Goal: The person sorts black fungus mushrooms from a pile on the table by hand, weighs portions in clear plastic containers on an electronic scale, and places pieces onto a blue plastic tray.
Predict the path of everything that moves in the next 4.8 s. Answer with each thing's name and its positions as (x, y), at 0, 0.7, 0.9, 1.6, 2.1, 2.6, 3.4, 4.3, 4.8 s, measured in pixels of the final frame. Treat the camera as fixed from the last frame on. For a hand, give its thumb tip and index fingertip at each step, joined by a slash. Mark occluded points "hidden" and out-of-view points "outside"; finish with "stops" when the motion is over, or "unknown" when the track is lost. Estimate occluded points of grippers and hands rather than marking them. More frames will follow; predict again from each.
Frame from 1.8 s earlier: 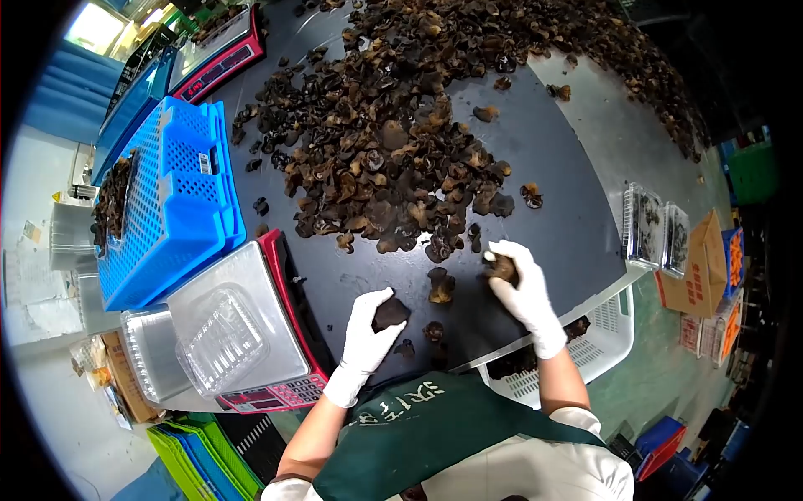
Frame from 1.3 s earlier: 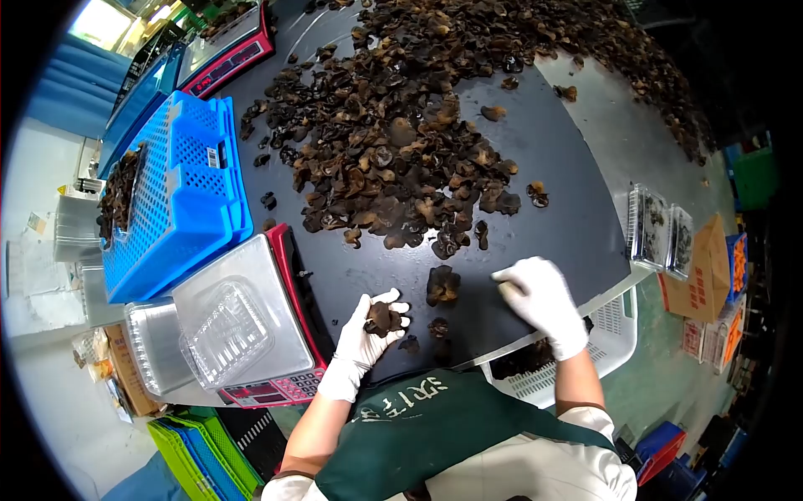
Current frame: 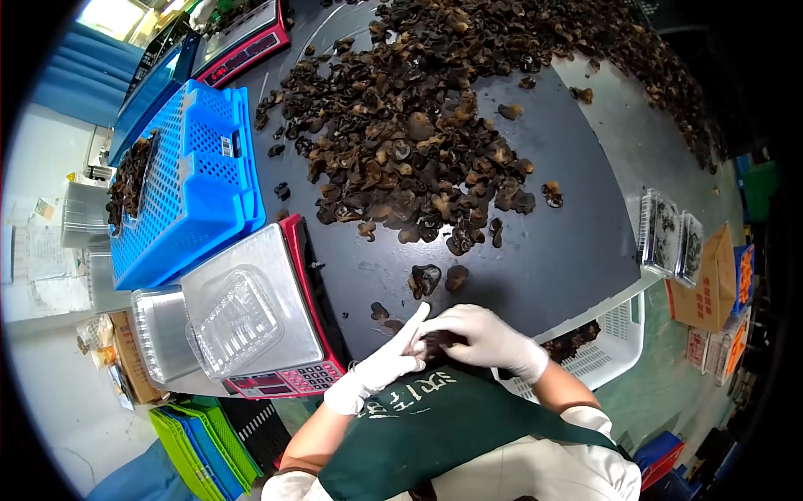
handful of black fungus: (429, 343) (381, 319) (385, 324) (438, 285) (440, 289) (443, 301) (213, 339) (237, 335) (237, 335)
left hand: (419, 366)/(426, 307) (379, 332)/(378, 296) (387, 339)/(387, 302) (422, 294)/(429, 261) (426, 292)/(422, 267) (406, 270)/(440, 267) (208, 320)/(215, 314) (299, 313)/(260, 271) (408, 282)/(425, 254)
right hand: (446, 351)/(425, 330) (450, 357)/(429, 317) (433, 357)/(417, 324) (450, 285)/(454, 263) (501, 248)/(492, 251) (452, 295)/(437, 264) (459, 263)/(448, 253) (461, 295)/(458, 277) (446, 306)/(441, 281)

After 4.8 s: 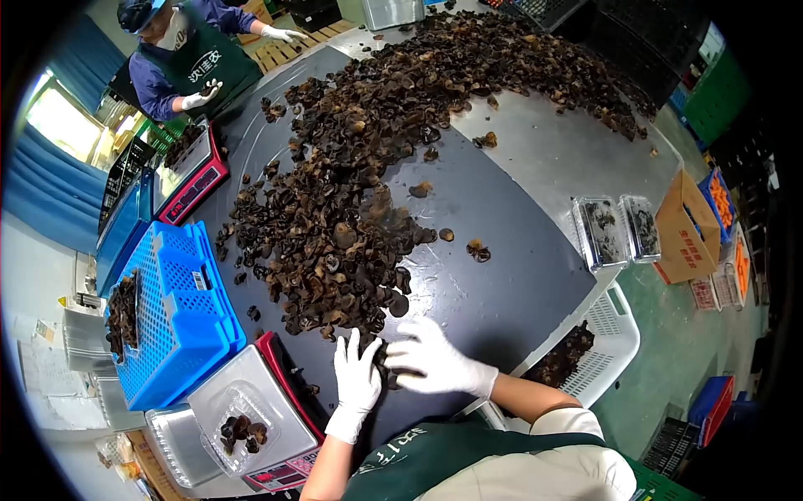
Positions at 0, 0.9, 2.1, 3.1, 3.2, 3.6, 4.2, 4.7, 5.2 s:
handful of black fungus: hidden hidden (364, 386) (364, 386) (364, 386) (355, 387) (350, 390) (353, 380) (338, 382)
left hand: (371, 367)/(378, 341) (387, 397)/(381, 379) (354, 389)/(332, 366) (374, 396)/(362, 374) (372, 396)/(364, 377) (361, 394)/(351, 384) (363, 396)/(347, 387) (363, 386)/(341, 357) (338, 390)/(329, 374)
right hand: (401, 380)/(390, 361) (432, 358)/(423, 330) (471, 391)/(457, 381) (416, 367)/(406, 363) (415, 369)/(403, 367) (470, 415)/(469, 422) (411, 348)/(407, 341) (447, 364)/(438, 321) (401, 374)/(380, 364)

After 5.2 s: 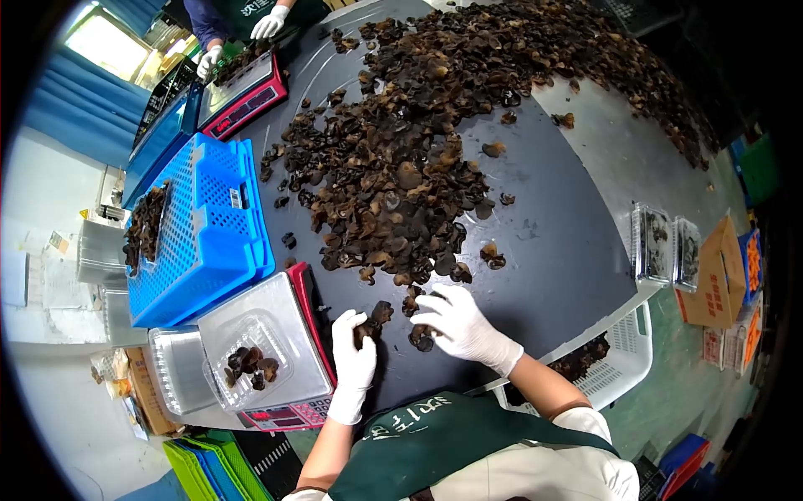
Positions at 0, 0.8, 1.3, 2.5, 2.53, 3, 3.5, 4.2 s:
handful of black fungus: (369, 329) (363, 336) (382, 311) (397, 289) (398, 290) (398, 288) (408, 354) (215, 399)
handful of black fungus: (496, 307) (505, 299) (455, 275) (440, 279) (440, 280) (479, 293) (429, 274) (280, 361)
left hand: (365, 337)/(361, 318) (338, 324)/(352, 309) (394, 318)/(378, 293) (398, 290)/(395, 278) (401, 288)/(398, 272) (407, 290)/(403, 285) (420, 367)/(416, 362) (223, 392)/(213, 380)
right hand: (438, 333)/(421, 319) (531, 275)/(508, 282) (456, 282)/(455, 262) (442, 282)/(436, 262) (442, 282)/(436, 262) (463, 294)/(472, 288) (420, 279)/(420, 269) (272, 376)/(273, 367)

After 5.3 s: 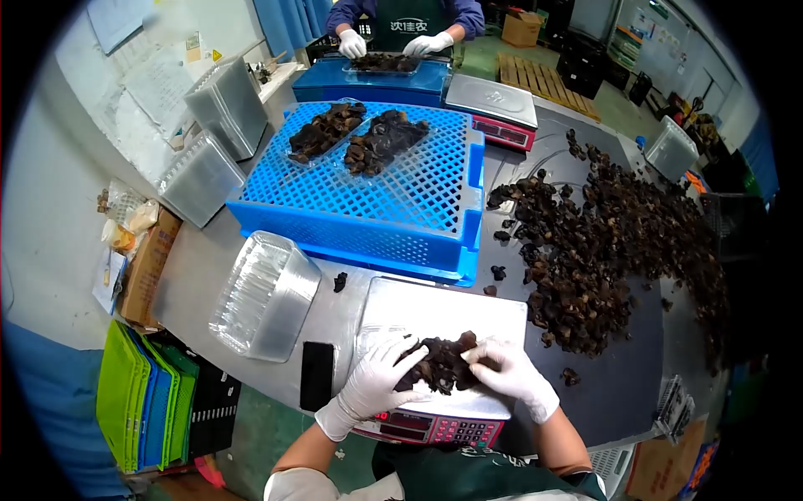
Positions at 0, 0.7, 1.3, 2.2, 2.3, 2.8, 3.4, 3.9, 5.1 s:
small bunch of black fungus: hidden hidden (565, 397) (546, 436) (539, 440) hidden hidden (537, 444) hidden
left hand: (422, 394)/(424, 349) (328, 291)/(330, 281) (551, 408)/(554, 396) (541, 431)/(547, 431) (535, 433)/(544, 435) (533, 440)/(537, 438) (527, 442)/(530, 438) (541, 422)/(550, 433) (567, 375)/(574, 348)
right hand: (474, 370)/(468, 358) (571, 392)/(570, 388) (571, 385)/(573, 377) (545, 373)/(549, 358) (523, 372)/(524, 360) (562, 438)/(565, 434) (557, 375)/(560, 375) (583, 439)/(581, 430) (601, 381)/(613, 367)

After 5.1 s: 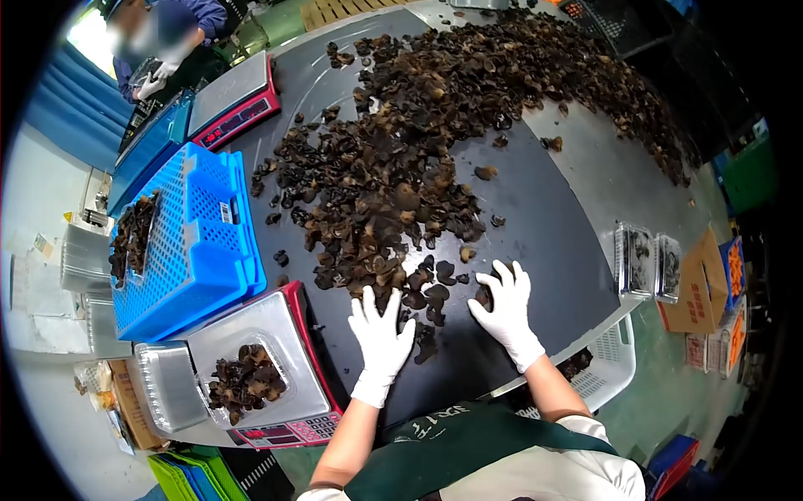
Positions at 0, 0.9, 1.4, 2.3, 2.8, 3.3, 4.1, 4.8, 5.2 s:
left hand: (411, 323)/(395, 291) (403, 379)/(401, 362) (391, 381)/(392, 366) (369, 375)/(380, 364) (395, 386)/(395, 372) (404, 362)/(408, 344) (410, 390)/(407, 375) (240, 407)/(206, 382) (217, 420)/(184, 384)
right hand: (474, 303)/(482, 278) (433, 286)/(429, 274) (440, 277)/(439, 267) (460, 295)/(453, 280) (408, 324)/(412, 312) (426, 328)/(426, 312) (394, 340)/(391, 326) (240, 407)/(219, 386) (249, 392)/(237, 362)

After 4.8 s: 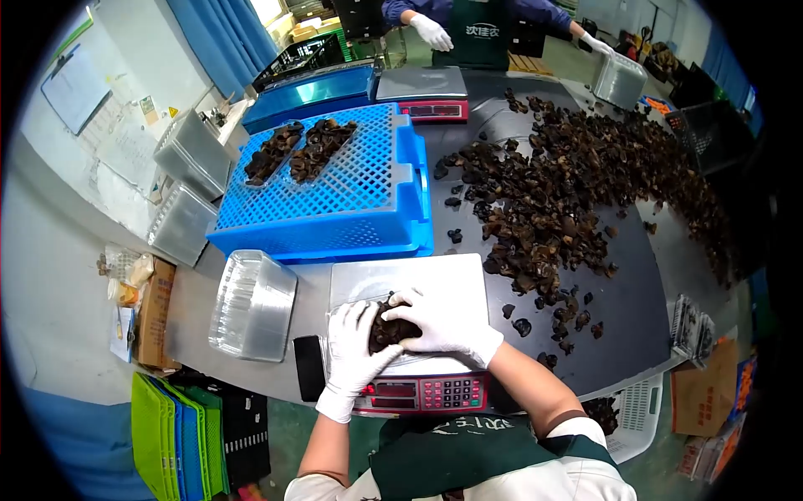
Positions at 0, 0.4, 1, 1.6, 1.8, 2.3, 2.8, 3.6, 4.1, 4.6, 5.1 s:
clear plastic container: (391, 326) (397, 327) (403, 325) (393, 325) (393, 325) (393, 325) (393, 325) (394, 329) (391, 289) (366, 184) (347, 156)
left hand: (400, 345)/(375, 307) (363, 353)/(332, 303) (399, 353)/(387, 303) (373, 345)/(353, 315) (383, 345)/(372, 317) (400, 315)/(409, 301) (311, 325)/(310, 313) (334, 350)/(327, 336) (331, 315)/(327, 299) (323, 219)/(316, 211) (325, 198)/(300, 195)
right hand: (403, 344)/(389, 316) (451, 323)/(450, 290) (451, 340)/(445, 308) (434, 337)/(419, 312) (438, 332)/(431, 320) (438, 315)/(433, 308) (484, 321)/(483, 317) (470, 338)/(469, 318) (467, 297)/(461, 281) (431, 179)/(432, 172) (488, 264)/(479, 260)

